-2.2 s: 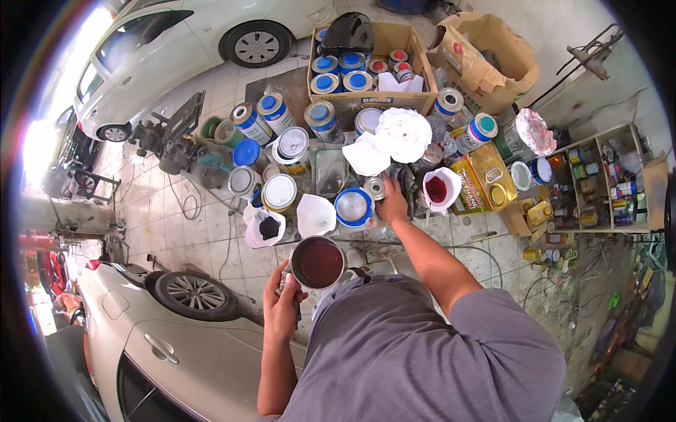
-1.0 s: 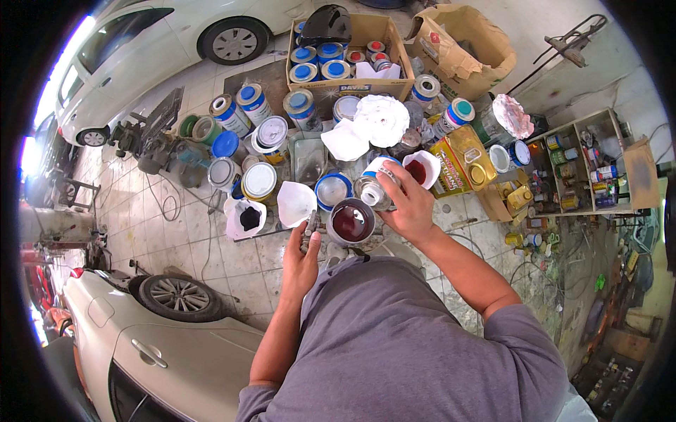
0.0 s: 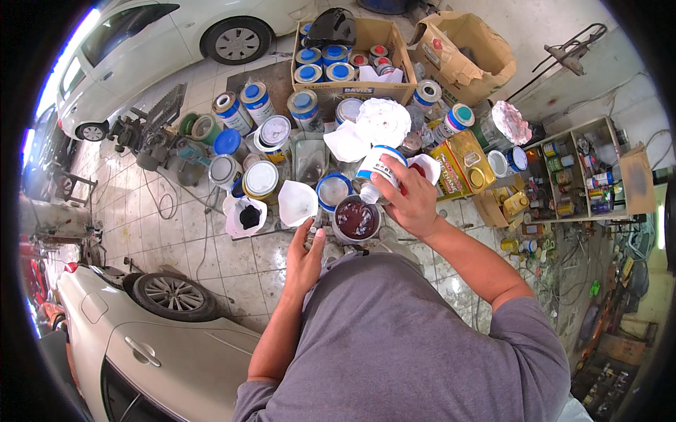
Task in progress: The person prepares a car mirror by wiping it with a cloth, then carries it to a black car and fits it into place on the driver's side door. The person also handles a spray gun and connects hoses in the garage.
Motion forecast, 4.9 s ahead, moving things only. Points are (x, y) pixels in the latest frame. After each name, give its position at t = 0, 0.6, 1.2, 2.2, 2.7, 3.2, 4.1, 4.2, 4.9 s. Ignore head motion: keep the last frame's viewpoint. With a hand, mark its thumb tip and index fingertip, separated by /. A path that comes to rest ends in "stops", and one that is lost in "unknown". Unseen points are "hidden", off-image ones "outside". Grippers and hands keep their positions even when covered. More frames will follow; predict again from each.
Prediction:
metal spray gun with paint cup: (352, 223) (316, 235) (303, 263) (291, 265) (298, 308) (334, 316) (344, 329) (344, 327) (321, 308)
small metal can with blue and white label: (379, 173) (373, 173) (357, 176) stops
small red cap: hidden hidden hidden (349, 236) (343, 246) (343, 246) (367, 253) (367, 245) (348, 176)
left hand: (322, 230)/(312, 219) (294, 244)/(289, 232) (286, 272)/(280, 262) (272, 275)/(268, 264) (288, 322)/(277, 312) (328, 328)/(320, 327) (338, 339)/(329, 334) (338, 339)/(328, 333) (320, 325)/(307, 316)
right hand: (385, 190)/(373, 177) (363, 183)/(386, 162) (356, 192)/(363, 166) (350, 228)/(357, 219) (395, 253)/(393, 247) (372, 257)/(366, 253) (368, 262)/(367, 257) (370, 252)/(369, 247) (355, 178)/(354, 176)

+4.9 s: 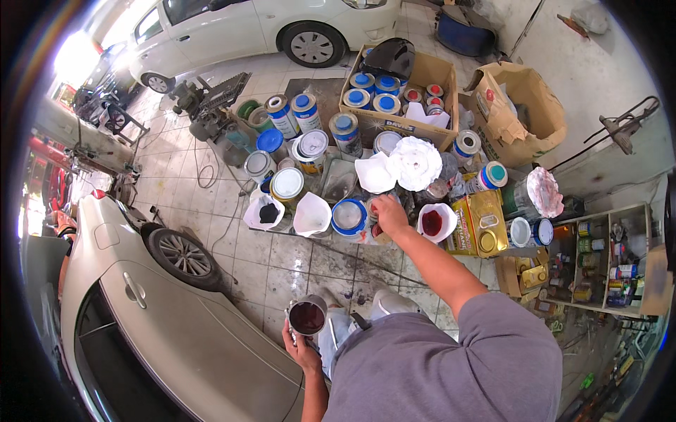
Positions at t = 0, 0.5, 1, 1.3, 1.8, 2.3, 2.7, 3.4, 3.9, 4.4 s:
metal spray gun with paint cup: (305, 316) (296, 284) (291, 254) (297, 252) (299, 264) (296, 263) (296, 250) (328, 225) (342, 209) hidden
round grey spray cup lid: (348, 215) (348, 215) (361, 208) (336, 232) (309, 270) (308, 267) (309, 244) (329, 207) (341, 191) hidden
white cloth with red stains: (415, 164) (415, 164) (415, 164) (415, 164) (415, 164) (415, 164) (415, 164) (413, 162) (407, 143) (387, 183)
left hand: (297, 331)/(290, 319) (280, 293)/(276, 283) (270, 264)/(269, 253) (276, 261)/(274, 249) (295, 270)/(295, 257) (292, 268)/(293, 256) (282, 257)/(282, 246) (322, 234)/(319, 230) (331, 219)/(327, 217) (359, 220)/(348, 209)
right hand: (378, 210)/(377, 208) (377, 207)/(384, 206) (366, 222)/(366, 215) (353, 225)/(351, 222) (302, 280)/(301, 251) (294, 284)/(294, 252) (328, 220)/(337, 194) (408, 182)/(402, 174) (426, 151)/(422, 147) (406, 146)/(401, 139)

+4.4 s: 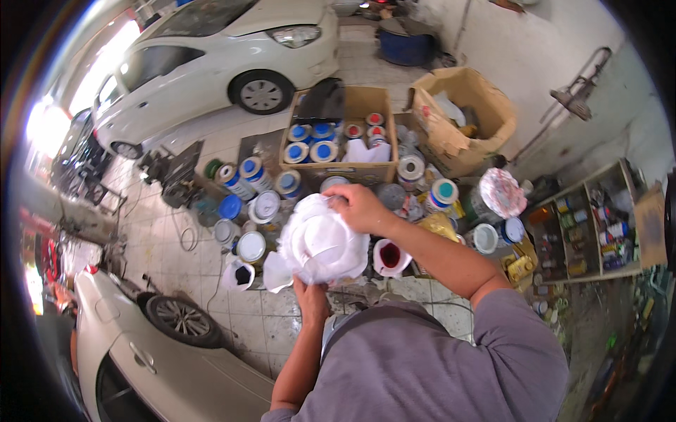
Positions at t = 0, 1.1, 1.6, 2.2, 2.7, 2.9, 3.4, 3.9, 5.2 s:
metal spray gun with paint cup: hidden (219, 323) hidden hidden (96, 241) (93, 232) (85, 201) (84, 188) (83, 165)
white cloth with red stains: (322, 238) (217, 289) (144, 294) (103, 257) (88, 228) (86, 218) (82, 187) (82, 179) (82, 158)
metal can with teal cap: (441, 196) (313, 165) (126, 331) (82, 285) (102, 272) (96, 261) (87, 221) (85, 202) (86, 167)
left hand: (313, 272)/(304, 263) (221, 318)/(216, 311) (152, 315)/(151, 313) (107, 267)/(109, 265) (102, 240)/(103, 241) (98, 230)/(100, 231) (89, 199)/(90, 200) (88, 187)/(87, 188) (85, 163)/(85, 167)
right hand: (330, 201)/(324, 195) (343, 130)/(349, 93) (144, 342)/(125, 331) (85, 285)/(79, 284) (92, 234)/(88, 231) (90, 224)/(87, 221) (84, 194)/(82, 192) (84, 183)/(82, 182) (81, 160)/(81, 162)

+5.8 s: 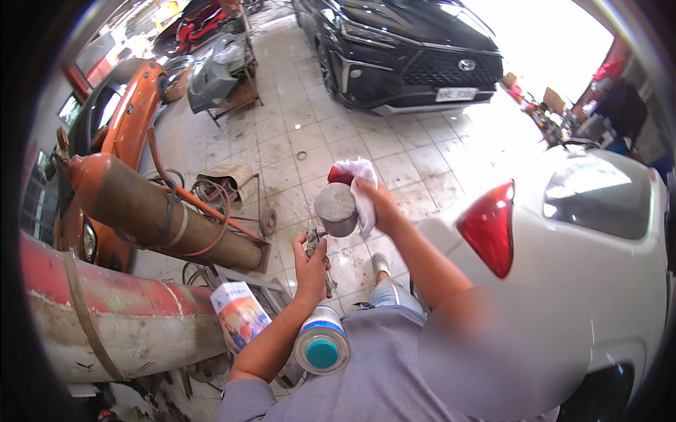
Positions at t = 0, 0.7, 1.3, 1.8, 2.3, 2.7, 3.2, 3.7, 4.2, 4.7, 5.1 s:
metal spray gun with paint cup: (328, 228) (263, 148) (231, 98) (220, 81) (194, 84) (162, 95) (146, 101) (138, 100) (138, 90) (150, 78) (154, 70)
round grey spray cup lid: (335, 203) (264, 134) hidden hidden hidden hidden hidden hidden hidden (152, 75) (155, 68)
white cloth with red stains: (359, 188) (274, 110) (232, 77) (223, 64) (194, 71) (161, 83) (146, 89) (139, 90) (141, 81) (155, 70) (157, 62)
metal can with teal cap: (322, 343) (273, 210) (233, 147) (227, 109) (205, 100) (174, 106) (154, 111) (143, 106) (136, 101) (139, 90) (146, 79)
left hand: (325, 241)/(315, 235) (268, 152)/(262, 151) (239, 107)/(235, 109) (226, 85)/(223, 88) (197, 89)/(194, 92) (168, 98)/(164, 102) (150, 105)/(147, 108) (142, 102)/(140, 105) (140, 91)/(138, 94) (147, 80)/(147, 82) (152, 71)/(152, 72)
right hand: (352, 186)/(348, 180) (273, 98)/(270, 107) (237, 76)/(230, 72) (223, 70)/(216, 66) (196, 75)/(188, 73) (165, 85)/(157, 84) (148, 91)/(142, 90) (139, 93)/(136, 92) (138, 84)/(138, 83) (152, 70)/(153, 72) (158, 58)/(158, 62)

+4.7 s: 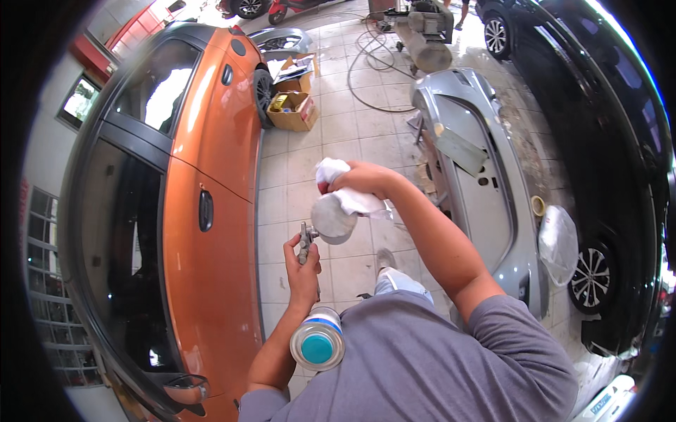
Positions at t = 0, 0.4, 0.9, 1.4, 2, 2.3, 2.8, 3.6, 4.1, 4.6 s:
metal spray gun with paint cup: (323, 230) (312, 154) (327, 71) (320, 31) (349, 14) (381, 18) (471, 70) (539, 154) (531, 160) (530, 155)
round grey spray cup lid: (333, 215) (314, 139) (330, 63) (319, 24) hidden hidden hidden hidden hidden hidden
white cloth with red stains: (346, 190) (332, 120) (351, 68) (357, 43) (368, 7) (397, 15) (474, 79) (538, 164) stops
metal can with teal cap: (318, 340) (316, 244) (303, 115) (306, 55) (320, 24) (340, 21) (386, 11) (531, 101) (530, 125) (536, 118)
left hand: (314, 246)/(304, 237) (307, 160)/(304, 159) (318, 74)/(318, 77) (315, 33)/(315, 36) (353, 19)/(353, 20) (384, 25)/(390, 26) (389, 7)/(396, 28) (520, 107)/(535, 104) (525, 133)/(532, 123) (528, 141)/(538, 136)
right hand: (331, 186)/(328, 185) (335, 102)/(323, 110) (345, 55)/(341, 68) (371, 32)/(357, 35) (360, 12)/(363, 2) (389, 19)/(398, 12) (467, 79)/(485, 77) (535, 162)/(547, 168) (525, 166)/(538, 172) (529, 159)/(543, 178)

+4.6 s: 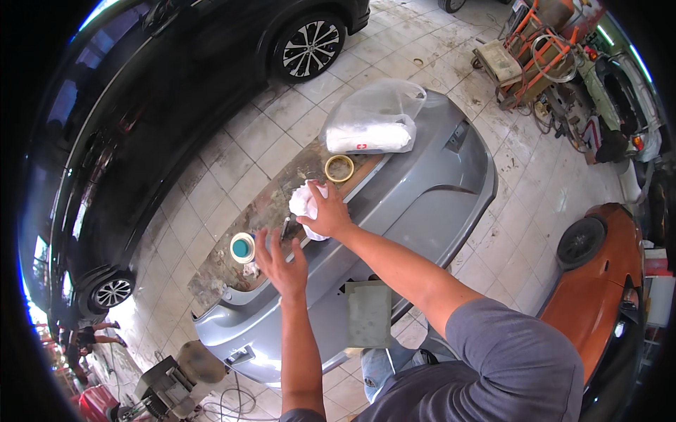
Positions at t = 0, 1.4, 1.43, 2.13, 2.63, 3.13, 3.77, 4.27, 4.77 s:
left hand: (292, 242)/(274, 230) (513, 62)/(512, 64) (513, 55)/(512, 58) (438, 28)/(436, 32) (449, 6)/(447, 8) outside outside outside (520, 0)/(519, 0)
right hand: (302, 219)/(312, 182) (561, 228)/(559, 231) (557, 227)/(555, 230) outside (520, 5)/(526, 9) (532, 13)/(535, 14) (530, 18)/(534, 21) (538, 15)/(539, 17) (521, 19)/(520, 21)

